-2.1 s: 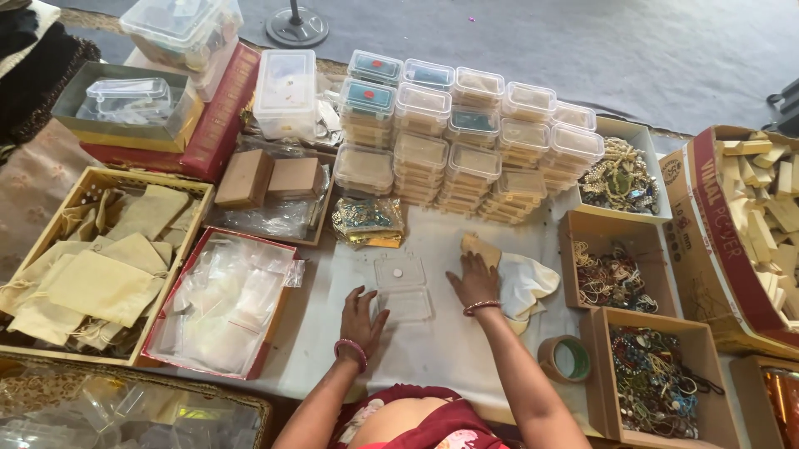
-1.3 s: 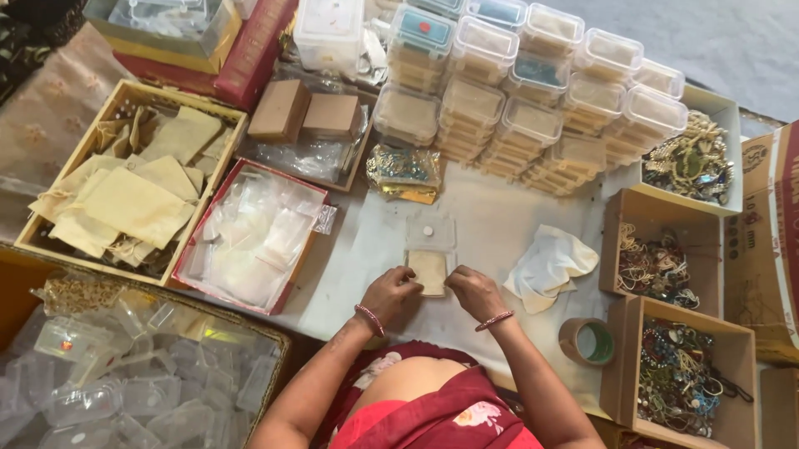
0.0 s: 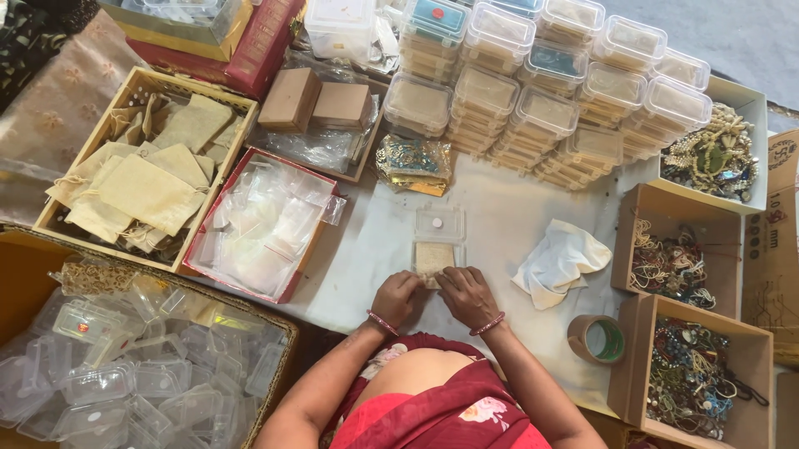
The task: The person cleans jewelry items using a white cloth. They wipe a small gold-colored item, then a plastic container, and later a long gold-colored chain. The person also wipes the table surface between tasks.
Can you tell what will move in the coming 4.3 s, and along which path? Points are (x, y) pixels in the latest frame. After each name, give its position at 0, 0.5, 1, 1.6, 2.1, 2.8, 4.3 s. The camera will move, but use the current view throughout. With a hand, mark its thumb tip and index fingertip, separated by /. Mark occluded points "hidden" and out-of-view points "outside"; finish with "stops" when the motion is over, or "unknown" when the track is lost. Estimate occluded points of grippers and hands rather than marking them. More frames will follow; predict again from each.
left hand: (419, 289)/(418, 283) (428, 298)/(432, 290) (429, 282)/(438, 272) (430, 264)/(428, 253) (430, 268)/(429, 243) (428, 283)/(425, 265) (424, 278)/(427, 261)
right hand: (443, 291)/(439, 274) (444, 292)/(438, 273) (450, 277)/(444, 272) (444, 265)/(452, 253) (445, 272)/(448, 258) (437, 283)/(445, 270) (443, 288)/(450, 262)

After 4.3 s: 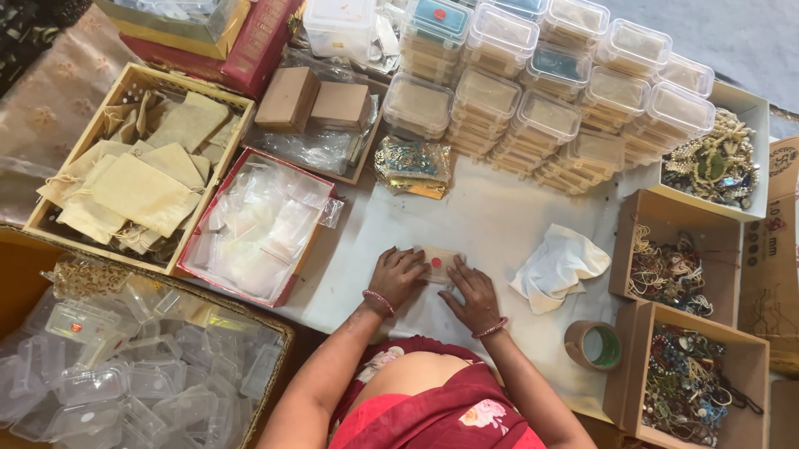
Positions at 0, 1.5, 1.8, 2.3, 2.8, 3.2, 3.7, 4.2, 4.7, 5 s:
clear plastic box with red sticker: (437, 264) (599, 155) (615, 147) stops
white cloth: (559, 267) (559, 267) (561, 285) (522, 266) (514, 253) (528, 259) (555, 248) stops
long gold chain: hidden hidden hidden hidden hidden hidden hidden hidden (650, 254) (679, 251)
left hand: (422, 283)/(426, 266) (422, 286)/(412, 248) (425, 284)/(412, 248) (427, 279)/(415, 245) (420, 294)/(416, 268) (421, 287)/(419, 266) (433, 265)/(432, 255) (421, 255)/(419, 246) (424, 248)/(421, 242) (427, 249)/(424, 243)
right hand: (442, 293)/(450, 268) (551, 193)/(555, 172) (521, 245)/(536, 219) (522, 257)/(519, 238) (484, 273)/(491, 247) (512, 267)/(515, 252) (567, 268)/(571, 262) (668, 267)/(679, 263) (635, 254)/(654, 239) (688, 243)/(691, 240)

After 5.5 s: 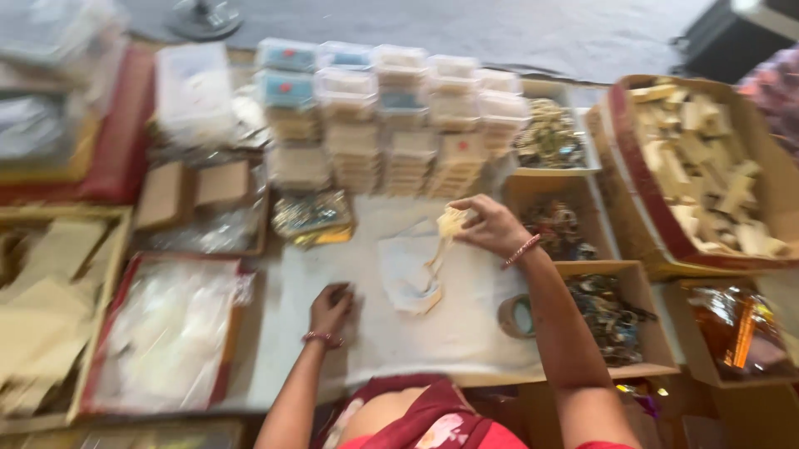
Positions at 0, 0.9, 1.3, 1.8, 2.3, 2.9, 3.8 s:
long gold chain: (448, 228) (382, 277) (376, 274) (374, 268) (366, 275) (388, 278) (390, 266)
left hand: (350, 295)/(348, 286) (374, 270)/(381, 263) (362, 273)/(361, 265) (372, 256)/(365, 247) (370, 261)/(369, 242) (353, 270)/(357, 264) (313, 288)/(314, 289)
right hand: (457, 228)/(457, 204) (426, 269)/(427, 258) (399, 296)/(400, 284) (382, 262)/(383, 257) (379, 265)/(378, 262) (419, 285)/(425, 286) (464, 240)/(462, 239)

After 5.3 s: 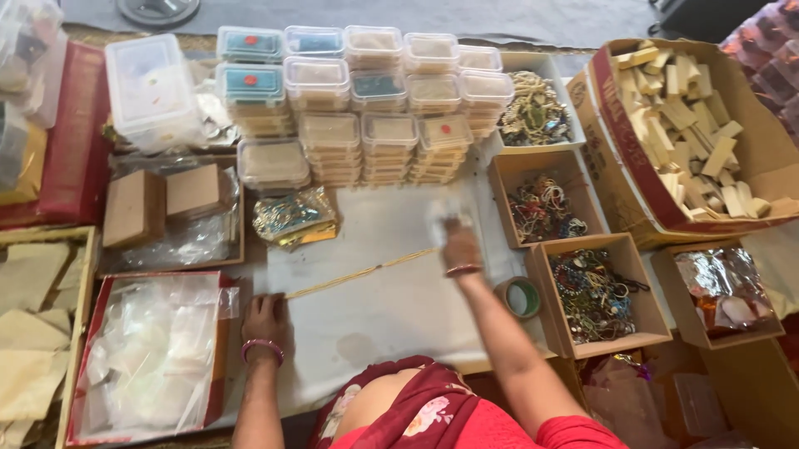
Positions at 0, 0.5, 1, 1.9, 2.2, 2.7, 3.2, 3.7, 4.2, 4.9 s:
white cloth: (448, 224) (425, 238) (346, 267) (336, 278) (412, 251) (346, 278) (469, 237) (383, 273) (427, 244) (461, 233)
long gold chain: (375, 268) (381, 263) (398, 262) (393, 270) (380, 273) (399, 270) (383, 274) (403, 269) (384, 274) (383, 272)
right hand: (451, 237)/(445, 220) (408, 273)/(414, 242) (367, 285)/(357, 268) (360, 292)/(338, 283) (426, 274)/(413, 251) (373, 285)/(348, 274) (481, 263)/(470, 238) (398, 287)/(379, 275) (438, 253)/(426, 239) (470, 245)/(459, 231)

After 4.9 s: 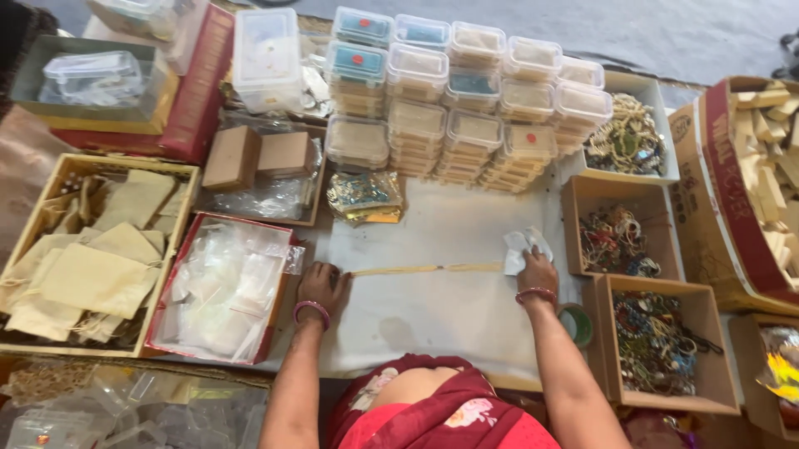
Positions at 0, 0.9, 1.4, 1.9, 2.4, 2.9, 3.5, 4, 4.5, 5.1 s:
white cloth: (524, 248) (514, 250) (428, 271) (457, 254) (495, 266) (413, 279) (506, 270) (462, 335) stops
long gold chain: (439, 267) (438, 270) (462, 273) (440, 274) (443, 271) (452, 273) (437, 270) (468, 273) (479, 272) (412, 254)
left hand: (346, 273)/(336, 274) (345, 277)/(335, 275) (345, 282)/(339, 277) (345, 277)/(340, 275) (344, 280)/(339, 276) (342, 276)/(336, 274) (341, 274)/(334, 272) (394, 278)/(384, 275) (391, 286)/(383, 277) (380, 242)/(386, 259)
right hand: (528, 264)/(520, 248) (516, 258)/(523, 245) (442, 285)/(419, 273) (473, 266)/(458, 246) (510, 281)/(493, 260) (411, 294)/(399, 280) (502, 268)/(490, 258) (399, 290)/(403, 247) (410, 276)/(411, 271) (410, 261)/(415, 259)

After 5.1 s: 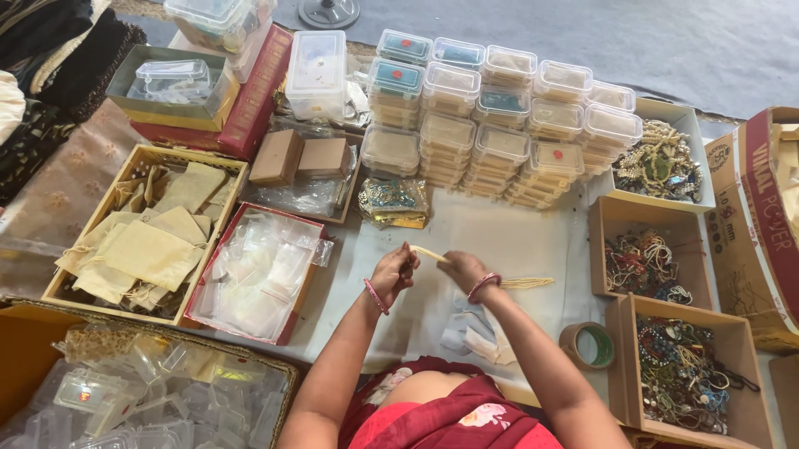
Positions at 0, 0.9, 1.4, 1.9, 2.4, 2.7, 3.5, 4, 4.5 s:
long gold chain: (439, 258) (425, 257) (427, 268) (418, 259) (435, 276) (426, 272) (424, 262) (424, 264) (434, 278)
left hand: (409, 243)/(414, 261) (419, 247)/(430, 258) (423, 262)/(430, 275) (421, 251)/(421, 252) (437, 276)/(435, 280) (432, 277)/(432, 278) (423, 258)/(427, 264) (423, 266)/(419, 271) (427, 274)/(433, 276)
right hand: (437, 265)/(443, 264) (431, 279)/(428, 277) (435, 264)/(436, 262) (421, 281)/(418, 281) (444, 261)/(432, 262) (436, 269)/(432, 263) (441, 271)/(442, 267) (428, 284)/(425, 281) (429, 289)/(418, 265)

